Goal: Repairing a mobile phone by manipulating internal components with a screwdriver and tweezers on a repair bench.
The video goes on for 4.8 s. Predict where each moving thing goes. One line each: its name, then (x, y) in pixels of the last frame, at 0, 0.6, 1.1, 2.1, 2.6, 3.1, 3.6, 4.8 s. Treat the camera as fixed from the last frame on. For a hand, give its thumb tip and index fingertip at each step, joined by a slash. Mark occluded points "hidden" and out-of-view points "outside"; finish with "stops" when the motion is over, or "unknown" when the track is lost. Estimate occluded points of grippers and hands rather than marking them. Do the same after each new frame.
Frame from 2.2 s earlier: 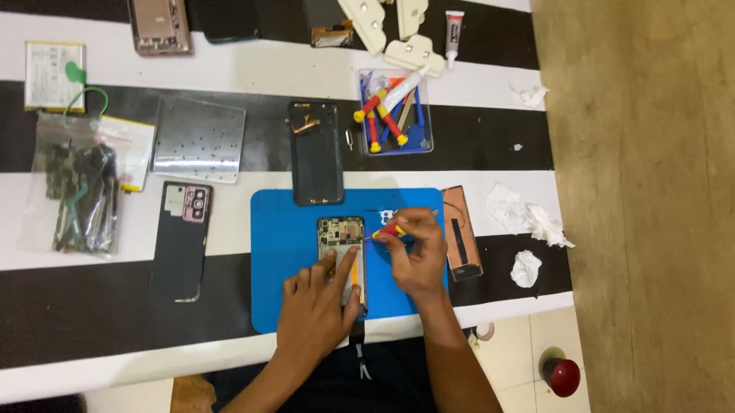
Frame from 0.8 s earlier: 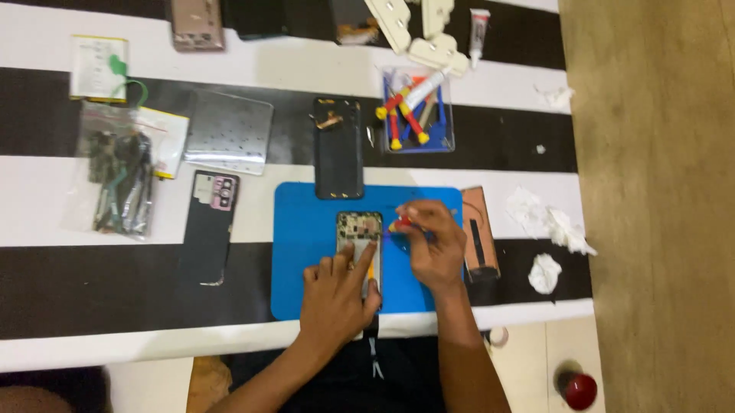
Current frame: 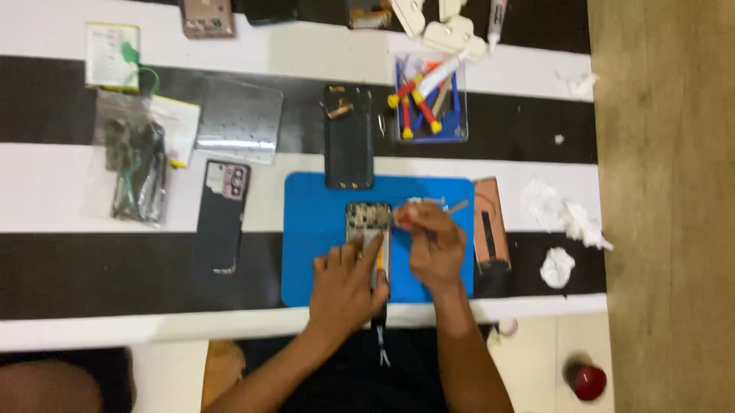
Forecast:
red and yellow screwdriver: (405, 217) (407, 221) (415, 221) (413, 224) (412, 228) (441, 226) (413, 258) (413, 258)
metal tweezers: (456, 208) (456, 208) (456, 208) (456, 208) (456, 208) (456, 208) (428, 225) (405, 227)
right hand: (409, 216)/(407, 212) (413, 222)/(412, 213) (420, 227)/(425, 217) (416, 226)/(423, 213) (418, 223)/(428, 212) (452, 221)/(471, 201) (447, 221)/(441, 214) (421, 226)/(403, 225)

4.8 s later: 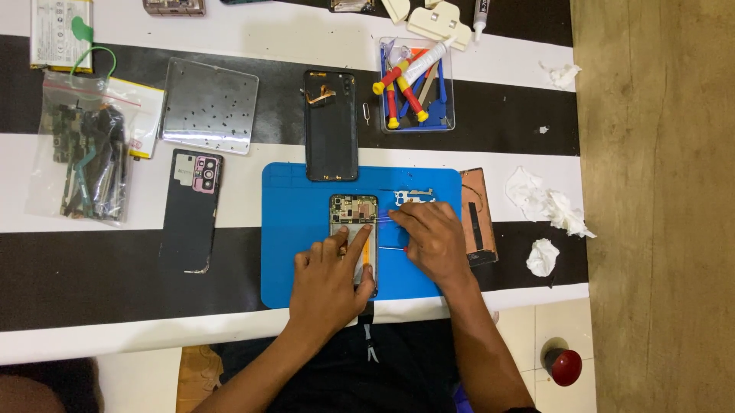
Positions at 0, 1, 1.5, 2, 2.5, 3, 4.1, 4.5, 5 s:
metal tweezers: (393, 218) (390, 216) (390, 215) (391, 214) (391, 215) (390, 216) (391, 216) (425, 198) (429, 183)
right hand: (409, 217)/(390, 217) (409, 209)/(388, 217) (411, 206)/(389, 217) (413, 207)/(392, 217) (412, 209)/(391, 215) (408, 210)/(388, 217) (410, 209)/(393, 215) (446, 193)/(423, 198) (439, 184)/(430, 179)

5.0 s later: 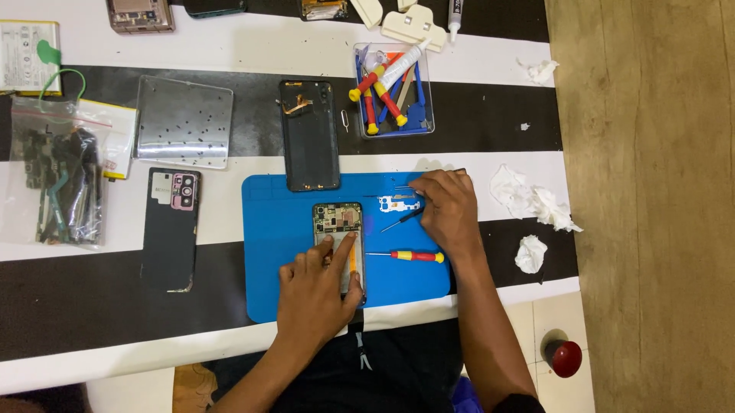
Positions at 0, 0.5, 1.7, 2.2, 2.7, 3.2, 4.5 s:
metal tweezers: (411, 187) (406, 182) hidden hidden hidden (374, 249) (374, 249)
small black screwdriver: (405, 218) (405, 218) (405, 218) (405, 218) (405, 218) (395, 228) (393, 238)
right hand: (421, 188)/(412, 183) (422, 190)/(413, 178) (414, 200)/(403, 178) (431, 205)/(405, 179) (409, 220)/(404, 203) (417, 229)/(402, 216) (388, 241)/(387, 226)

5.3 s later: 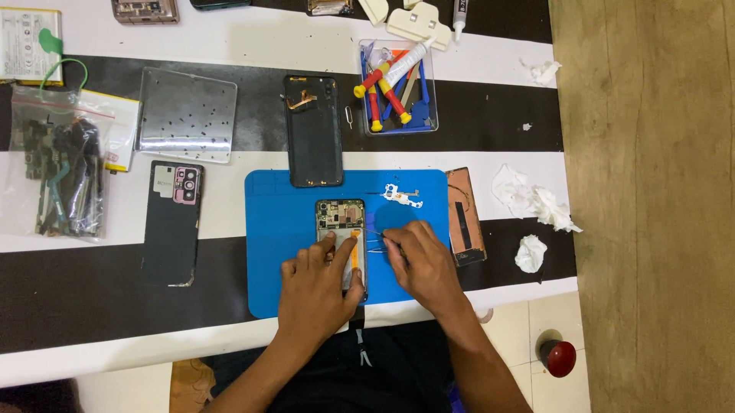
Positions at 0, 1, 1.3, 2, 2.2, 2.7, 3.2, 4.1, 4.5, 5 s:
small black screwdriver: (381, 235) (372, 250) (368, 231) (356, 233) (358, 220) (342, 226) (343, 226) (398, 221) (393, 197) (390, 192)
left hand: (358, 273)/(351, 236) (356, 272)/(351, 237) (356, 272)/(351, 236) (356, 272)/(349, 238) (355, 273)/(349, 236) (355, 272)/(347, 234) (356, 272)/(348, 237) (357, 273)/(351, 238) (313, 232)/(319, 205) (317, 224)/(318, 193)
right hand: (384, 245)/(385, 233) (368, 257)/(376, 265) (375, 235)/(370, 223) (364, 235)/(359, 228) (358, 221)/(351, 214) (341, 227)/(339, 222) (347, 225)/(341, 223) (398, 225)/(394, 214) (393, 192)/(388, 195) (395, 187)/(392, 190)

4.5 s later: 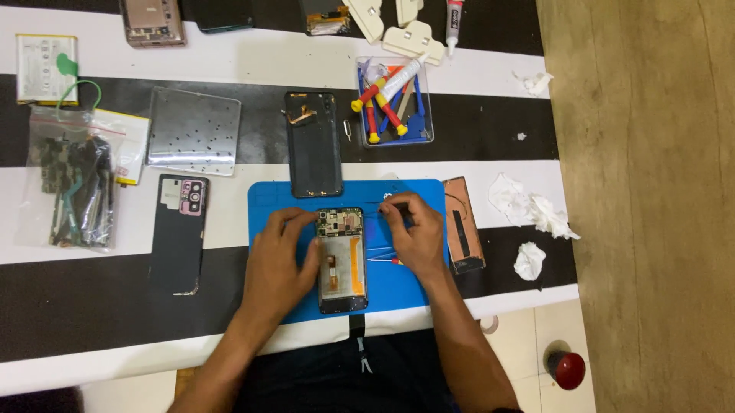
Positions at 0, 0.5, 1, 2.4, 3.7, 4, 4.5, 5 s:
small black screwdriver: (388, 205) (386, 204) (386, 206) (378, 202) (354, 203) (351, 202) hidden hidden
left hand: (313, 241)/(319, 215) (318, 233)/(318, 203) (325, 236)/(321, 203) stops
right hand: (390, 201)/(385, 204) (392, 197)/(389, 199) (390, 204)/(387, 207) (379, 197)/(376, 204) (355, 195)/(352, 198) (350, 201)/(346, 204) (344, 212)/(332, 214) (341, 193)/(338, 198)

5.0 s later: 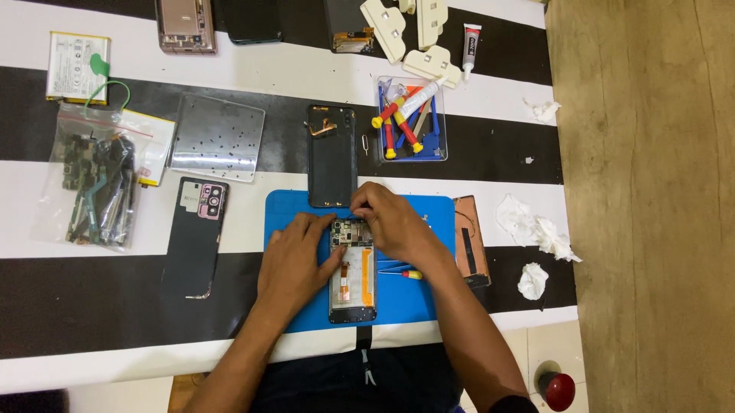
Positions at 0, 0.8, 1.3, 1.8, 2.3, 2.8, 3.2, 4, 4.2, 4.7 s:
small black screwdriver: hidden hidden hidden (401, 242) (403, 237) (394, 235) (409, 229) (394, 228) (393, 230) (388, 234)
right hand: (360, 206)/(356, 210) (352, 217)/(345, 223) (361, 231)/(353, 235) (404, 242)/(399, 238) (402, 235)/(395, 232) (393, 234)/(392, 234) (403, 226)/(399, 226) (398, 225)/(394, 229) (396, 226)/(396, 230) (395, 230)/(394, 236)

